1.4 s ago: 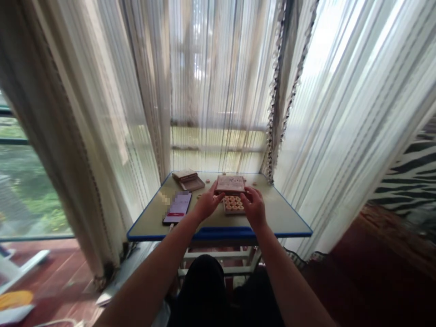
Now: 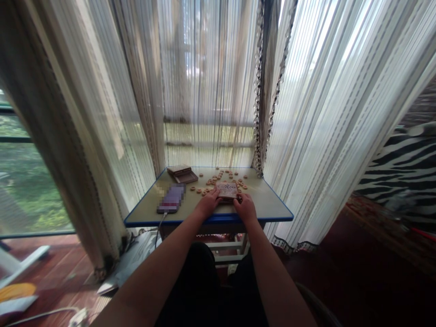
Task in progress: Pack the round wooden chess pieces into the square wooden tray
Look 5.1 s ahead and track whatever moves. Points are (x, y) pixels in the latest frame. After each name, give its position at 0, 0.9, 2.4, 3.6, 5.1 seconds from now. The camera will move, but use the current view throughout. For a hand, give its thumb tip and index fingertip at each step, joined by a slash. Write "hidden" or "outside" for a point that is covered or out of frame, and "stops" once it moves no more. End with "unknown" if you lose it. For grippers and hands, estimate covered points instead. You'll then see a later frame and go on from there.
printed wooden box lid: (227, 190) (226, 191) (225, 199) stops

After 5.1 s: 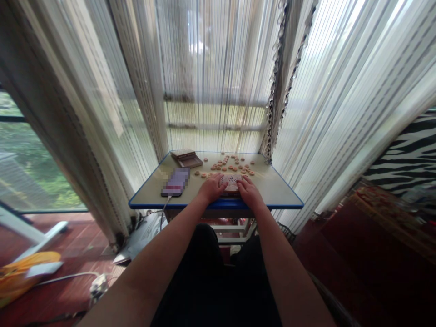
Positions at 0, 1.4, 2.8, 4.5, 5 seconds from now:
empty square wooden tray: (191, 162) (191, 162) (190, 162) (204, 185) (205, 182)
left hand: (227, 183)/(225, 176) (161, 173)/(165, 176) (178, 158)/(181, 162) (196, 177)/(197, 178) (218, 183)/(216, 176)
right hand: (239, 184)/(236, 180) (183, 178)/(184, 177) (194, 163)/(193, 164) (238, 183)/(240, 177) (244, 183)/(242, 180)

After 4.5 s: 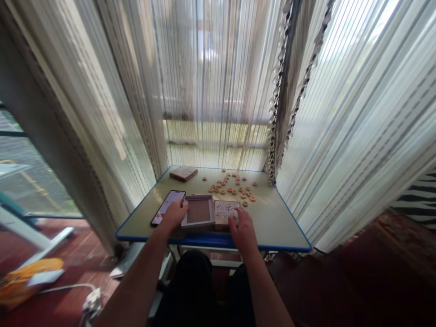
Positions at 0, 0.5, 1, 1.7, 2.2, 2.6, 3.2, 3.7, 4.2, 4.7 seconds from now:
printed wooden box lid: (227, 213) (226, 214) (229, 213) (262, 213) (267, 193) (263, 182) (262, 183) (259, 178) stops
left hand: (188, 206)/(190, 205) (209, 218)/(209, 207) (223, 230)/(224, 227) (261, 226)/(261, 225) (269, 201)/(269, 203) (262, 189)/(260, 190) (258, 174)/(256, 175) (247, 176)/(247, 176) (260, 184)/(256, 182) unknown
right hand: (232, 218)/(235, 209) (239, 218)/(238, 211) (242, 219)/(239, 213) (273, 217)/(271, 214) (277, 198)/(275, 196) (270, 184)/(268, 184) (265, 187)/(265, 186) (262, 186)/(260, 181) (267, 185)/(264, 186) (265, 187)/(261, 186)

